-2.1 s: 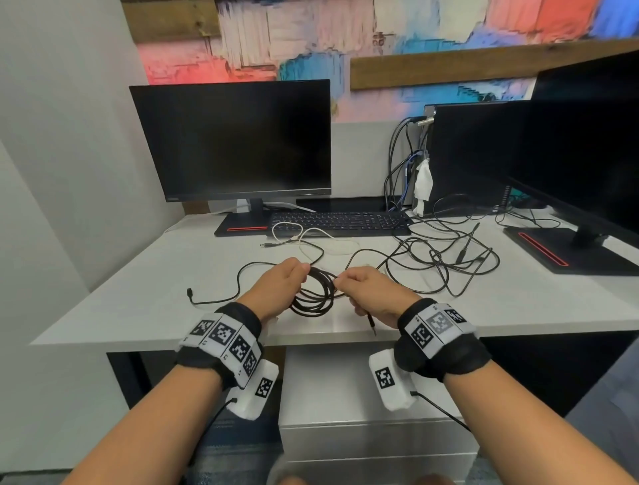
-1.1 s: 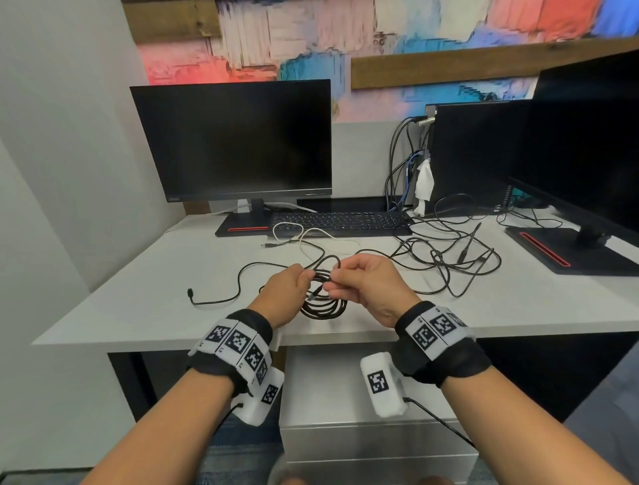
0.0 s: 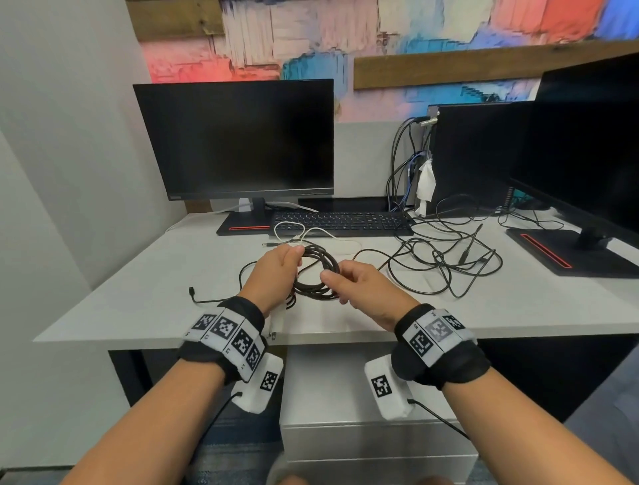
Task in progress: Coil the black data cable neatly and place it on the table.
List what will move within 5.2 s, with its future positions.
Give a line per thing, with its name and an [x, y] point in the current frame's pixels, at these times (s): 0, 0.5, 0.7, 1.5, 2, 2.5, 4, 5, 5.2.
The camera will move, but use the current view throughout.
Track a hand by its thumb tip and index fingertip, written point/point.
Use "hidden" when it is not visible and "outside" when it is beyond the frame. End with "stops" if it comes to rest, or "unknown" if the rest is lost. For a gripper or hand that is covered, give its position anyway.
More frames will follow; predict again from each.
black cable with white charger: [313, 273] [322, 272] [328, 259] [310, 271] [305, 281] [306, 278] [312, 277] [209, 296] [181, 312]
left hand: [298, 242]/[301, 264] [316, 253]/[314, 267] [320, 260]/[320, 274] [292, 245]/[297, 266] [288, 251]/[291, 272] [290, 255]/[292, 272] [294, 253]/[300, 273] [171, 315]/[177, 302] [156, 322]/[146, 321]
right hand: [322, 272]/[326, 284] [337, 261]/[334, 274] [346, 252]/[342, 264] [341, 285]/[332, 286] [342, 282]/[342, 294] [338, 278]/[336, 280] [324, 273]/[333, 275] [229, 294]/[233, 289] [203, 309]/[200, 301]

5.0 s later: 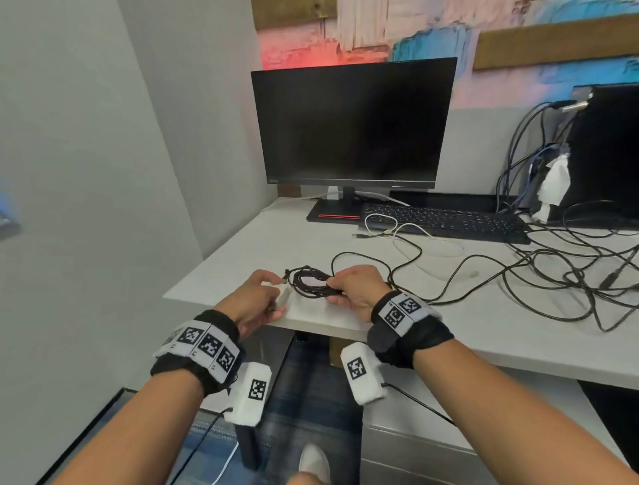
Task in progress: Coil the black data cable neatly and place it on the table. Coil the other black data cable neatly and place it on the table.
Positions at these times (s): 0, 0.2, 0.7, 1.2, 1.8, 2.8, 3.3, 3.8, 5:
black cable with white charger: [309, 282] [282, 293] [276, 281] [295, 271] [304, 266] stops
black USB data cable: [344, 255] [344, 255] [344, 255] [344, 255] [335, 233] [452, 243] [485, 241] [486, 240] [505, 250]
left hand: [274, 295]/[281, 284] [260, 299]/[255, 298] [267, 289]/[254, 279] [286, 300]/[276, 268] [306, 298]/[292, 262] [392, 238]/[380, 210] [448, 243]/[446, 244] [427, 230]/[431, 227] [452, 238]/[463, 227]
right hand: [327, 283]/[332, 279] [301, 294]/[300, 286] [292, 281]/[291, 276] [321, 273]/[321, 270] [337, 254]/[336, 240] [477, 224]/[487, 243] [518, 245]/[530, 225] [543, 230]/[533, 241] [525, 243]/[526, 282]

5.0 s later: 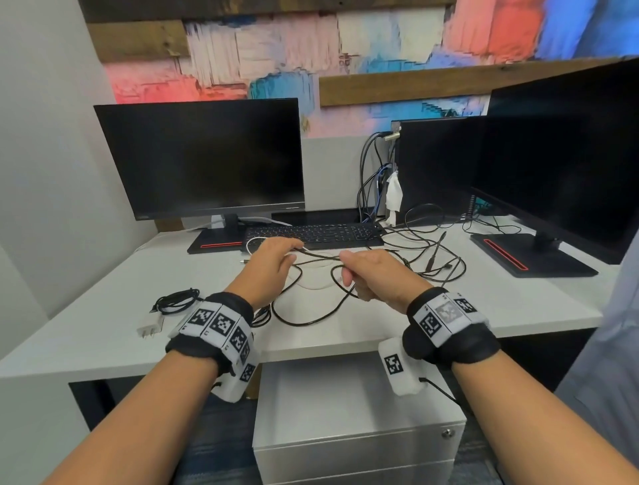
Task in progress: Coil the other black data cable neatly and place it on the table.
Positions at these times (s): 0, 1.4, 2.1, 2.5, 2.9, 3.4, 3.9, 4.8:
black USB data cable: [321, 257] [327, 252] [362, 262] [353, 265] [340, 254] [391, 227] [392, 240] [359, 247]
left hand: [294, 252]/[304, 242] [300, 261]/[304, 265] [320, 302]/[324, 305] [322, 277]/[328, 277] [309, 238]/[317, 238] [329, 281]/[331, 284] [324, 281]/[328, 283] [294, 228]/[299, 233]
right hand: [339, 248]/[344, 280] [351, 233]/[357, 265] [394, 213]/[381, 212] [374, 246]/[364, 256] [354, 248]/[360, 280] [409, 199]/[395, 212] [394, 211]/[378, 217] [370, 242]/[379, 267]

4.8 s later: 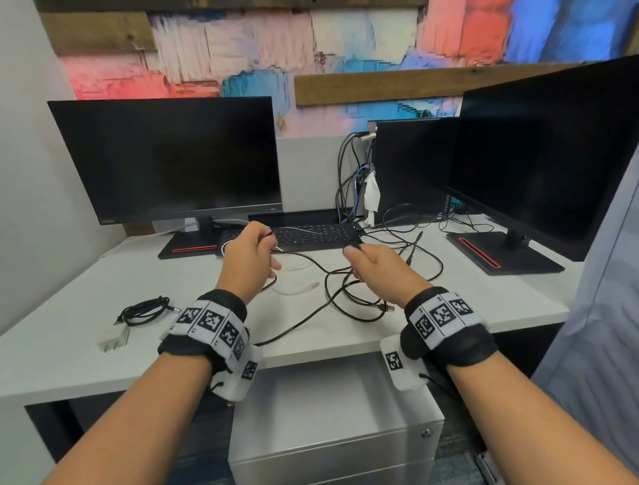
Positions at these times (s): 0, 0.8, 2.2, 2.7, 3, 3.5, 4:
black USB data cable: [334, 250] [368, 223] [363, 210] [361, 217] [344, 229] [337, 229] [343, 223]
left hand: [266, 232]/[272, 237] [304, 282]/[312, 292] [292, 260]/[299, 266] [295, 271]/[303, 277] [282, 240]/[291, 244] [306, 245]/[299, 235] [260, 227]/[268, 224]
right hand: [345, 245]/[355, 271] [376, 193]/[365, 197] [376, 189]/[366, 206] [350, 207]/[339, 221] [325, 239]/[328, 256] [328, 223]/[333, 244] [328, 220]/[345, 242]

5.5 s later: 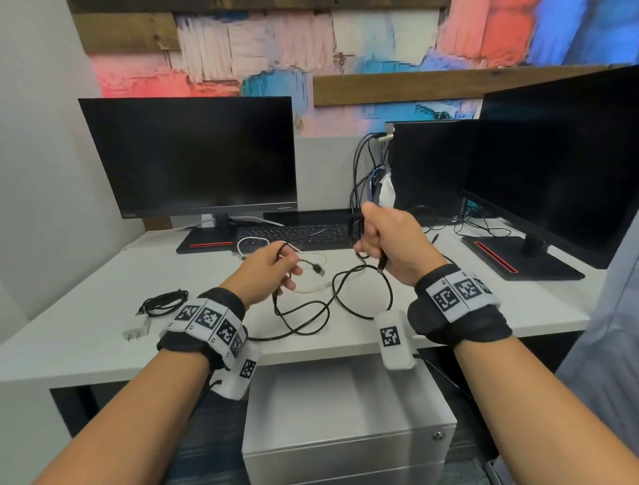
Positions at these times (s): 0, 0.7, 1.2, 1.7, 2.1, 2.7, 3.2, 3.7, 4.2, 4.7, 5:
black USB data cable: [357, 228] [380, 205] [357, 237] [354, 242] [353, 241] [363, 230] [362, 231] [369, 226] [365, 232] [369, 234] [376, 231]
left hand: [296, 252]/[298, 261] [320, 306]/[322, 304] [307, 243]/[315, 247] [291, 239]/[304, 237] [289, 259]/[293, 257] [315, 261]/[317, 271] [314, 292]/[309, 275] [307, 327]/[313, 310] [326, 280]/[322, 282] [325, 290]/[324, 296] [337, 315]/[338, 315]
right hand: [360, 208]/[371, 229] [364, 198]/[358, 207] [336, 242]/[351, 254] [339, 248]/[346, 263] [337, 249]/[344, 263] [349, 228]/[352, 242] [349, 228]/[355, 245] [356, 218]/[361, 236] [351, 223]/[362, 240] [376, 205]/[380, 228] [374, 205]/[368, 207]

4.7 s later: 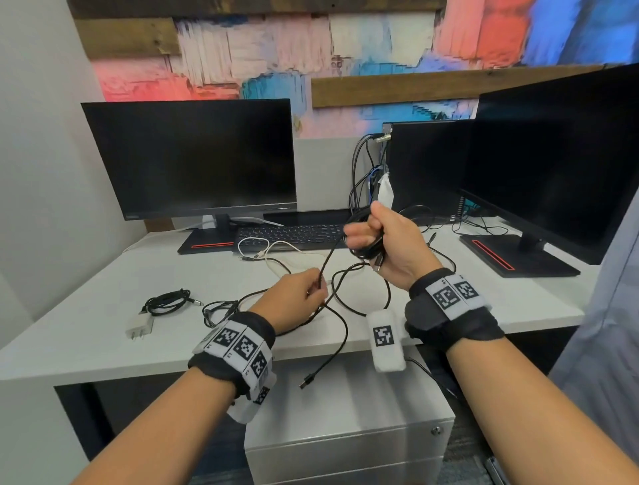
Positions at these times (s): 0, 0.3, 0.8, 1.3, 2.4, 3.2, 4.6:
black USB data cable: [366, 232] [373, 229] [395, 215] [393, 221] [367, 226] [370, 203] [329, 242]
left hand: [324, 288]/[323, 293] [335, 312]/[337, 311] [331, 309]/[297, 310] [309, 266]/[294, 275] [324, 316]/[330, 290] [310, 290]/[319, 298] [309, 225]/[315, 248]
right hand: [372, 204]/[376, 226] [371, 204]/[364, 206] [373, 218]/[391, 195] [364, 229]/[370, 238] [379, 197]/[364, 216] [350, 203]/[345, 211] [338, 209]/[336, 231]

